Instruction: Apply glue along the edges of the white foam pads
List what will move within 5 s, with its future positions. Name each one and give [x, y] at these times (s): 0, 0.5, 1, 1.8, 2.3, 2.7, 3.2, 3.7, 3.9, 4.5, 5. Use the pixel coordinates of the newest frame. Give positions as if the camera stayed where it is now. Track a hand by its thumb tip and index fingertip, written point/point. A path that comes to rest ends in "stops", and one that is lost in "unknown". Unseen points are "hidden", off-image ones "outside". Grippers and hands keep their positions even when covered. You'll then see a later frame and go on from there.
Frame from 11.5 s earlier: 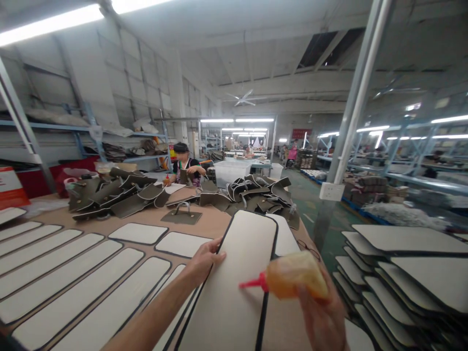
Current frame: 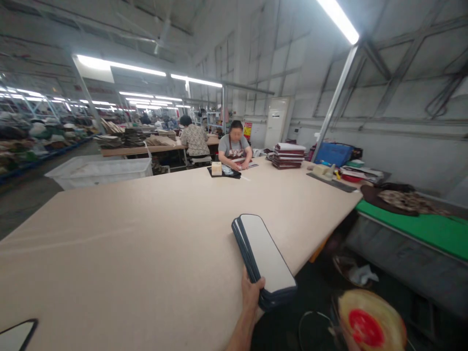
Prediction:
glue squeeze bottle with red nozzle: hidden hidden [336, 225] [341, 227] [348, 226] [359, 230] [359, 188] [287, 195] [260, 214] [195, 247] [190, 236]
stack of white foam pads: [261, 262] [283, 231] [282, 234] [269, 254] stops
white foam pad with dark border: [267, 253] [275, 243] [272, 246] [274, 247] [290, 252] [302, 258] [302, 230] [216, 332] outside hidden hidden
left hand: [264, 276]/[252, 259] [262, 254]/[260, 245] [261, 244]/[248, 238] [268, 239]/[255, 233] [282, 240]/[273, 228] [298, 243]/[287, 231] [298, 211]/[298, 213] [231, 267]/[227, 282] [186, 336]/[191, 341] unknown

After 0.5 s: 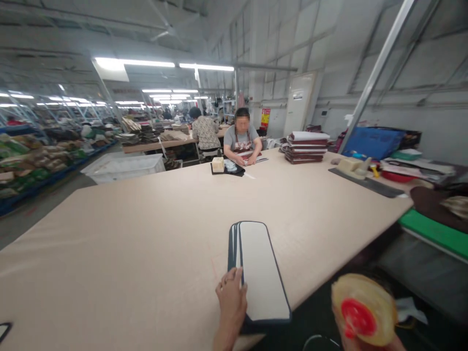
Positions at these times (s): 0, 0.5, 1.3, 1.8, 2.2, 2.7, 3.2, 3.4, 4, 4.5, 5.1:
glue squeeze bottle with red nozzle: hidden [351, 266] [361, 271] [373, 274] [394, 284] [401, 220] [219, 255] [101, 333] hidden outside outside
stack of white foam pads: [255, 274] [268, 265] outside stops
white foam pad with dark border: [262, 270] [261, 270] [262, 273] [283, 283] [298, 294] [286, 276] hidden hidden hidden hidden hidden
left hand: [241, 284]/[243, 269] [246, 267]/[232, 255] [255, 260]/[241, 250] [273, 265]/[266, 246] [296, 270]/[284, 251] [284, 243]/[287, 244] outside unknown

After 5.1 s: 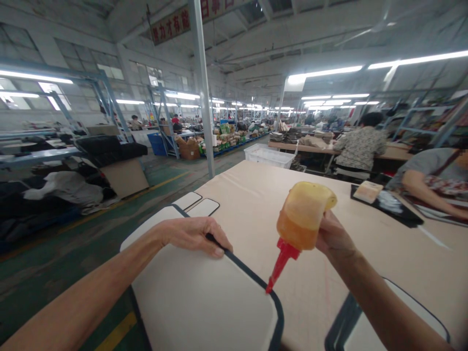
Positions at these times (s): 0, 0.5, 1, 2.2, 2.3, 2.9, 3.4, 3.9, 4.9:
glue squeeze bottle with red nozzle: [304, 215] [306, 217] [310, 222] [289, 238] [289, 239] [302, 241] [297, 237] [285, 232] [271, 241]
white foam pad with dark border: [201, 292] [192, 295] [177, 290] [159, 296] [159, 295] [167, 290] [187, 276] [191, 272] [191, 274]
left hand: [228, 258]/[235, 261] [220, 257]/[227, 263] [202, 244]/[203, 251] [183, 246]/[187, 251] [182, 245]/[186, 250] [183, 240]/[184, 243] [191, 239]/[191, 242] [192, 237]/[192, 241] [192, 227]/[187, 234]
right hand: [311, 214]/[299, 203] [310, 218]/[302, 201] [315, 224]/[318, 212] [292, 239]/[292, 230] [291, 239]/[292, 230] [304, 243]/[309, 233] [298, 237]/[306, 230] [287, 235]/[294, 227] [272, 243]/[276, 235]

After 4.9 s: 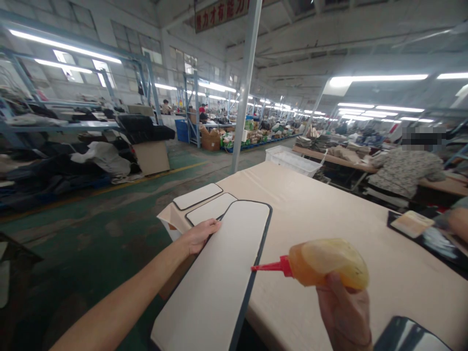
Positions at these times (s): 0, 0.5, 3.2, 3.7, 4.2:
glue squeeze bottle with red nozzle: [326, 263] [338, 278] [327, 296] [297, 277] [279, 263]
white foam pad with dark border: [222, 271] [232, 264] hidden [232, 207] [244, 240]
left hand: [227, 223]/[219, 228] [235, 217]/[228, 221] unknown
right hand: [329, 267]/[331, 258] [345, 281]/[345, 261] [322, 297]/[351, 293] [305, 279]/[292, 271] [293, 267]/[279, 261]

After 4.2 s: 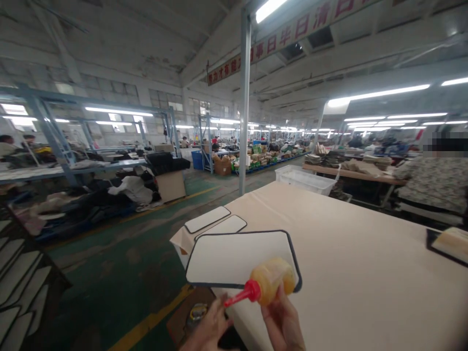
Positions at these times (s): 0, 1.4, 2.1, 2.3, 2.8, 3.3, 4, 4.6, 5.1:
glue squeeze bottle with red nozzle: [271, 280] [266, 234] [283, 252] [290, 254] [299, 265] [291, 263] [266, 259] [246, 256] [242, 257]
white foam pad with dark border: [241, 258] [150, 287] [156, 286] [159, 285] [169, 287] [176, 283] [175, 279] [173, 273] [187, 264]
left hand: [223, 307]/[220, 292] [165, 252]/[177, 251] [172, 250]/[186, 250] [174, 250]/[187, 250] [180, 254]/[192, 253] [182, 256]/[195, 254] [180, 250]/[188, 253] [179, 241]/[184, 245] [191, 232]/[193, 234]
right hand: [282, 283]/[272, 279] [267, 235]/[273, 226] [284, 253]/[287, 237] [290, 255]/[295, 240] [296, 265]/[308, 251] [287, 263]/[299, 254] [263, 260]/[278, 249] [241, 257]/[254, 251] [233, 258]/[251, 246]

